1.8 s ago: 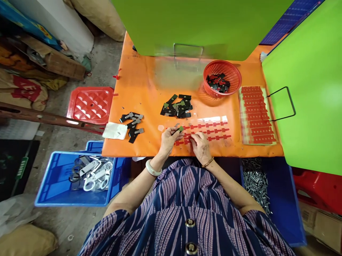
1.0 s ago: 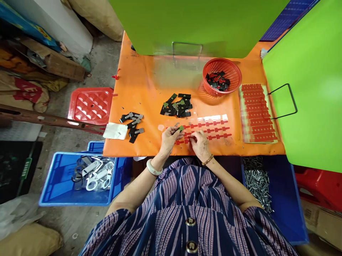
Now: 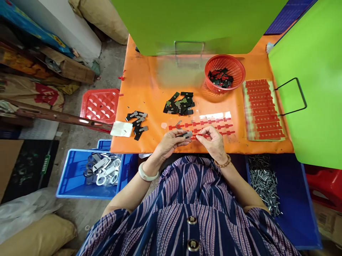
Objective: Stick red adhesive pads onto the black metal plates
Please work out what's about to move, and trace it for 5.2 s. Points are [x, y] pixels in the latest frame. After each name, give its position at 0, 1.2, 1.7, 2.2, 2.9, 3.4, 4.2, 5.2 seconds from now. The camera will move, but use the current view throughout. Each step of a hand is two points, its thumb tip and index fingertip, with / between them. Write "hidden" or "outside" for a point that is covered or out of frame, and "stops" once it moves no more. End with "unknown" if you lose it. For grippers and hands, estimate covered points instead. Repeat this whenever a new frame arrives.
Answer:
left hand: [187, 138]/[186, 133] [192, 143]/[194, 136] [192, 143]/[193, 136] [193, 140]/[193, 136] [191, 137]/[191, 133] [191, 138]/[190, 134] [192, 138]/[190, 135] [191, 141]/[189, 137]
right hand: [198, 136]/[201, 136] [198, 138]/[200, 141] [197, 139]/[199, 141] [196, 138]/[198, 141] [195, 138]/[195, 139] [197, 136]/[196, 136] [198, 137]/[198, 132] [201, 133]/[197, 135]

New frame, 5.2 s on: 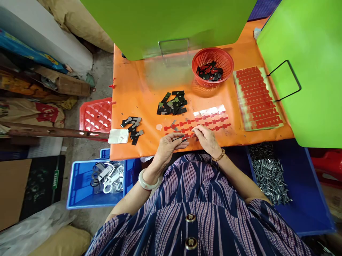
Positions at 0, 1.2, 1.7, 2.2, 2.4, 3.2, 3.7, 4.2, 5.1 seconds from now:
black metal plate: [182, 137] [214, 178] [224, 179] [226, 184] [225, 181] [218, 80] hidden hidden hidden
red adhesive pad: [186, 136] hidden hidden [227, 184] [225, 182] hidden hidden hidden hidden
left hand: [185, 139]/[183, 135] [222, 183]/[213, 173] [234, 190]/[225, 177] [231, 190]/[223, 175] [230, 188]/[221, 171] [171, 145]/[170, 139] [157, 139]/[154, 134] [160, 136]/[156, 133] [157, 149]/[154, 145]
right hand: [194, 130]/[192, 132] [214, 174]/[215, 172] [222, 172]/[222, 173] [231, 183]/[226, 177] [233, 186]/[225, 175] [221, 87]/[224, 91] [185, 120]/[183, 117] [172, 134]/[166, 123] [172, 152]/[167, 149]

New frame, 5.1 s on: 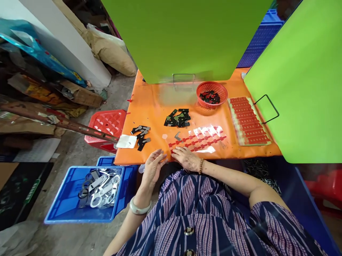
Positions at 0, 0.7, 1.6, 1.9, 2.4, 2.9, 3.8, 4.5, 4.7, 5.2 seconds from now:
clear sheet of red adhesive pads: [198, 141] [181, 146] [196, 140] [199, 135] stops
black metal plate: hidden hidden hidden hidden hidden [171, 121] [180, 137] [188, 144] [187, 145] [172, 141]
left hand: [164, 154]/[161, 151] [163, 142]/[168, 142] [178, 149]/[176, 151] [175, 147]/[175, 148] [176, 148]/[174, 152] [168, 144]/[167, 146] [183, 139]/[180, 139] [188, 143]/[188, 147] [189, 144]/[189, 147] [171, 141]/[170, 146]
right hand: [175, 159]/[171, 157] [203, 127]/[208, 131] [200, 118]/[197, 111] [182, 120]/[180, 112] [169, 125]/[170, 123] [168, 125]/[170, 125] [184, 138]/[183, 140] [192, 140]/[190, 139] [191, 141]/[190, 140] [193, 140]/[194, 129]

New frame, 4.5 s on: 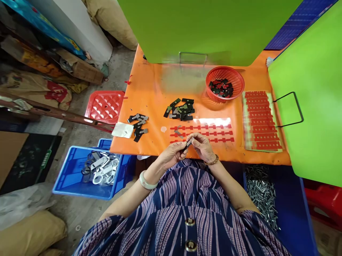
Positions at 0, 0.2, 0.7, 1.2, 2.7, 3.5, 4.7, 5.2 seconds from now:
black metal plate: [187, 145] [186, 146] [170, 138] [164, 129] [169, 123] [169, 123] [168, 129] [178, 143]
red adhesive pad: hidden hidden hidden [175, 129] [175, 129] [175, 131] [180, 135] [185, 144]
left hand: [187, 144]/[186, 147] [188, 145]/[187, 147] [169, 139]/[167, 143] [165, 130]/[163, 131] [170, 124]/[169, 125] [171, 124]/[170, 125] [169, 130]/[167, 132] [181, 147]/[181, 143]
right hand: [192, 142]/[190, 139] [191, 142]/[190, 140] [194, 139]/[197, 126] [207, 136]/[206, 130] [178, 130]/[177, 131] [177, 131]/[177, 133] [183, 137]/[186, 137] [187, 144]/[189, 147]

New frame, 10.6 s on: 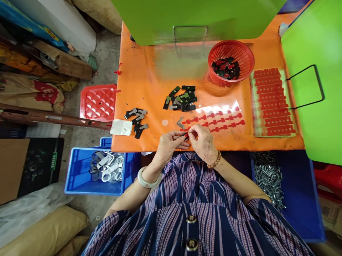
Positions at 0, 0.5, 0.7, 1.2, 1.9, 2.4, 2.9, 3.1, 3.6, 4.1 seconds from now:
black metal plate: [183, 135] [181, 136] [180, 136] [180, 137] [183, 143] [186, 144] [195, 107] [217, 72] hidden hidden
red adhesive pad: [187, 134] [186, 134] [185, 134] [183, 134] [184, 143] hidden hidden hidden hidden hidden
black metal plate: hidden hidden hidden hidden hidden hidden hidden hidden [174, 105] [172, 118]
left hand: [187, 136]/[185, 135] [188, 136]/[185, 134] [188, 136]/[185, 134] [183, 137]/[180, 136] [184, 144]/[182, 140] [186, 143]/[184, 143] [179, 137]/[178, 132] [176, 135]/[175, 132] [176, 134]/[175, 133] [173, 131]/[173, 131]
right hand: [191, 133]/[190, 136] [189, 132]/[188, 135] [188, 132]/[187, 135] [193, 128]/[191, 128] [185, 137]/[186, 142] [184, 141]/[188, 144] [203, 104]/[206, 107] [212, 77]/[213, 80] [176, 108]/[174, 108] [171, 118]/[177, 116]

